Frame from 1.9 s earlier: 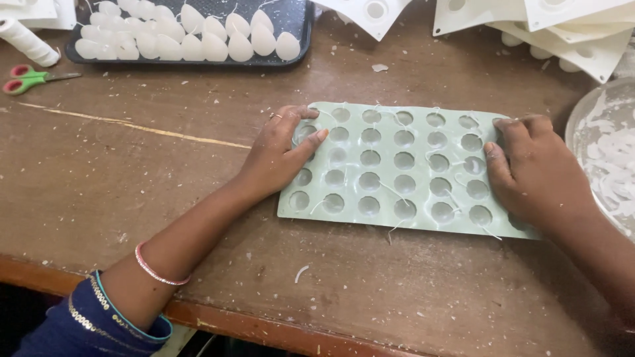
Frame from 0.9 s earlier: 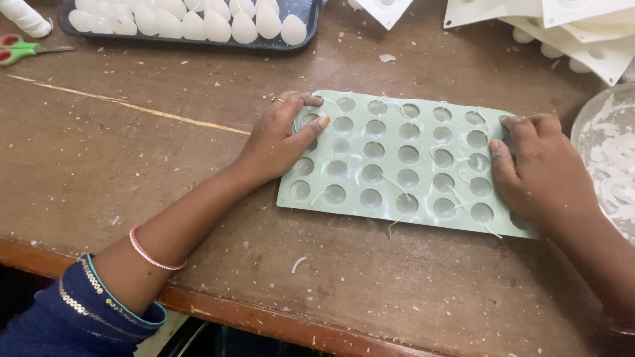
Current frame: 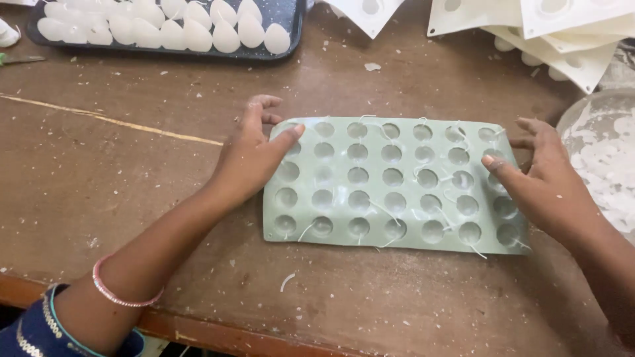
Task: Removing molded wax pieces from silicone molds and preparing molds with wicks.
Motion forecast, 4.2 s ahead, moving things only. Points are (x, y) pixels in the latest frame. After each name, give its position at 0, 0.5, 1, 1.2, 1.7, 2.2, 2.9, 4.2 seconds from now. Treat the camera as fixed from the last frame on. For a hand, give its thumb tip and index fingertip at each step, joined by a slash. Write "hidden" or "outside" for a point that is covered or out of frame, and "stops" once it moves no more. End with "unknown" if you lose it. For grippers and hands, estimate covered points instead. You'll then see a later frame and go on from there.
green silicone mold with wicks: (394, 182) (396, 184) (402, 203) (402, 205) (401, 190) (396, 191) (391, 190) (394, 179)
left hand: (300, 128)/(280, 102) (310, 139)/(294, 113) (308, 157)/(294, 134) (311, 152)/(295, 129) (306, 139)/(286, 103) (299, 135)/(288, 110) (276, 121)/(284, 120) (315, 147)/(303, 111)
right hand: (488, 160)/(522, 126) (481, 166)/(507, 143) (493, 192)/(507, 173) (496, 188)/(513, 175) (495, 176)/(516, 164) (489, 174)/(513, 162) (483, 172)/(510, 160) (500, 167)/(481, 171)

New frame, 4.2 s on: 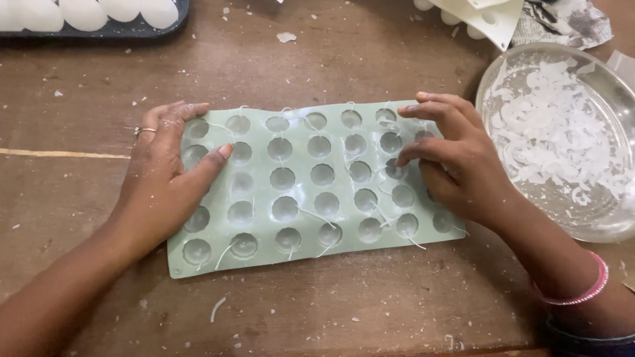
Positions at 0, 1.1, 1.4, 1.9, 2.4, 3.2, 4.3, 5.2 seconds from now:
green silicone mold with wicks: (319, 180) (320, 181) (319, 182) (318, 184) (318, 184) (324, 182) (321, 181) (329, 193)
left hand: (225, 153)/(205, 110) (226, 152)/(207, 110) (226, 152)/(205, 107) (222, 154)/(204, 112) (222, 154)/(203, 111) (298, 244)/(293, 145) (249, 200)/(253, 204) (213, 132)/(223, 128)
right hand: (421, 157)/(404, 163) (453, 136)/(451, 135) (544, 97)/(530, 99) (434, 186)/(452, 180) (453, 163)/(465, 179) (370, 264)/(365, 164) (456, 170)/(448, 184) (452, 151)/(449, 128)

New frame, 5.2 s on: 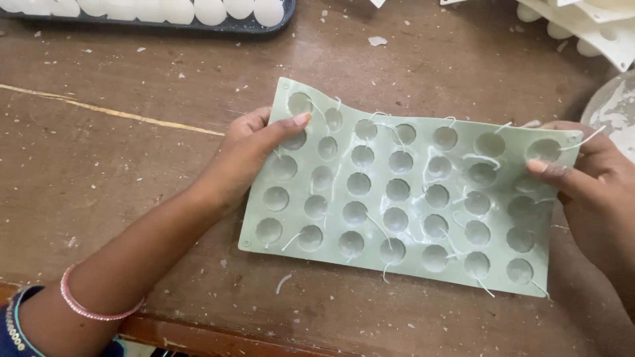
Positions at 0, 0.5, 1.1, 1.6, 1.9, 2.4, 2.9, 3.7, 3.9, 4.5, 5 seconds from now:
green silicone mold with wicks: (399, 191) (397, 200) (380, 204) (392, 207) (395, 213) (391, 207) stops
left hand: (305, 122)/(307, 120) (315, 157)/(312, 124) (334, 179)/(334, 174) (350, 201)/(351, 198) (318, 150)/(308, 118) (290, 117)/(290, 121) (290, 119)/(289, 124) (323, 168)/(317, 102) (346, 227)/(362, 170) stops
right hand: (539, 165)/(536, 141) (512, 226)/(522, 197) (463, 274)/(468, 259) (452, 283)/(440, 265) (519, 226)/(543, 208) (529, 187)/(535, 163) (531, 180)/(530, 156) (467, 212)/(468, 158) (447, 235)/(434, 184) (447, 229)/(436, 182) (454, 223)/(458, 176)

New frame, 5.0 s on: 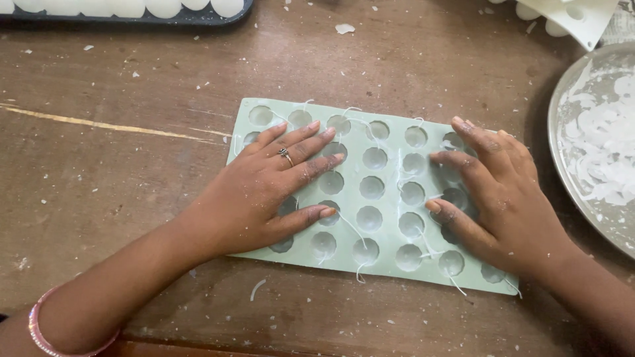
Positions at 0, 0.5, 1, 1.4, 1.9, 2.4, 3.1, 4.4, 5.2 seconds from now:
right hand: (435, 208)/(438, 160) (450, 206)/(457, 178) (482, 180)/(481, 170) (456, 225)/(457, 209) (516, 165)/(493, 150) (499, 172)/(482, 151) (487, 187)/(456, 157) (453, 202)/(449, 149) (433, 239)/(411, 194)

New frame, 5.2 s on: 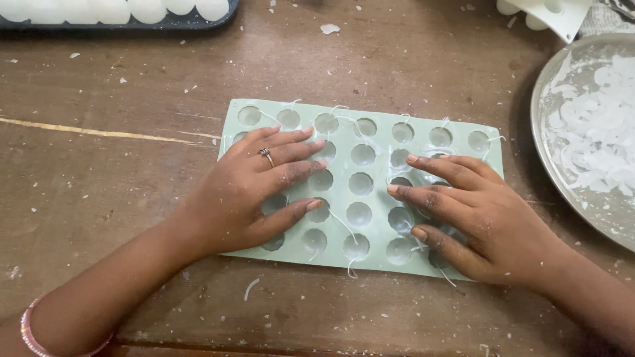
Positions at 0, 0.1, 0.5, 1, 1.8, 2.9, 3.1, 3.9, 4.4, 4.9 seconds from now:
green silicone mold with wicks: (362, 185) (361, 186) (360, 188) (361, 189) (353, 189) stops
left hand: (315, 212)/(323, 170) (318, 214)/(322, 181) (317, 218)/(319, 188) (319, 216)/(315, 185) (262, 153)/(258, 142) (258, 149)/(255, 142) (258, 149)/(255, 142) (258, 150)/(255, 144) (259, 151)/(258, 144) (264, 150)/(262, 146)
right hand: (418, 233)/(396, 188) (418, 232)/(397, 189) (413, 238)/(395, 195) (424, 220)/(419, 187) (408, 266)/(396, 230) (437, 264)/(443, 247) (447, 241)/(444, 233) (495, 154)/(476, 154) (466, 168)/(456, 165) (517, 124)/(500, 132)

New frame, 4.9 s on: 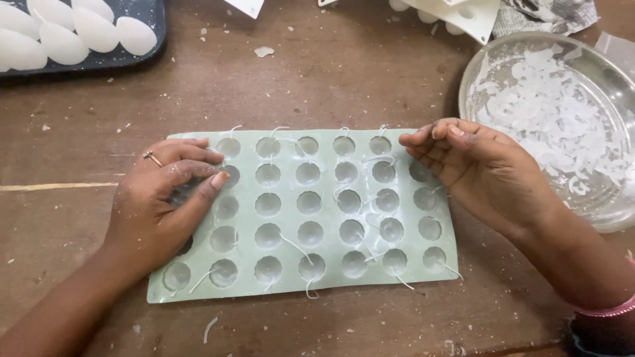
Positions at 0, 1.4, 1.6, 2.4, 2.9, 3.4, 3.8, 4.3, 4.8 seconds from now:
green silicone mold with wicks: (309, 208) (323, 201) (321, 204) (318, 222) (319, 219) (321, 214) stops
left hand: (219, 182)/(218, 178) (199, 143)/(191, 149) (210, 150)/(200, 152) (204, 149)/(214, 124) (199, 141)/(220, 133) (196, 131)/(225, 146) (198, 130)/(231, 144) (204, 130)/(233, 145) (197, 135)/(224, 134)
right hand: (452, 130)/(438, 138) (364, 158)/(364, 131) (275, 156)/(271, 105) (251, 161)/(235, 145) (248, 162)/(236, 148) (245, 160)/(241, 150) (240, 161)/(234, 151) (246, 157)/(239, 156) (274, 170)/(263, 129)

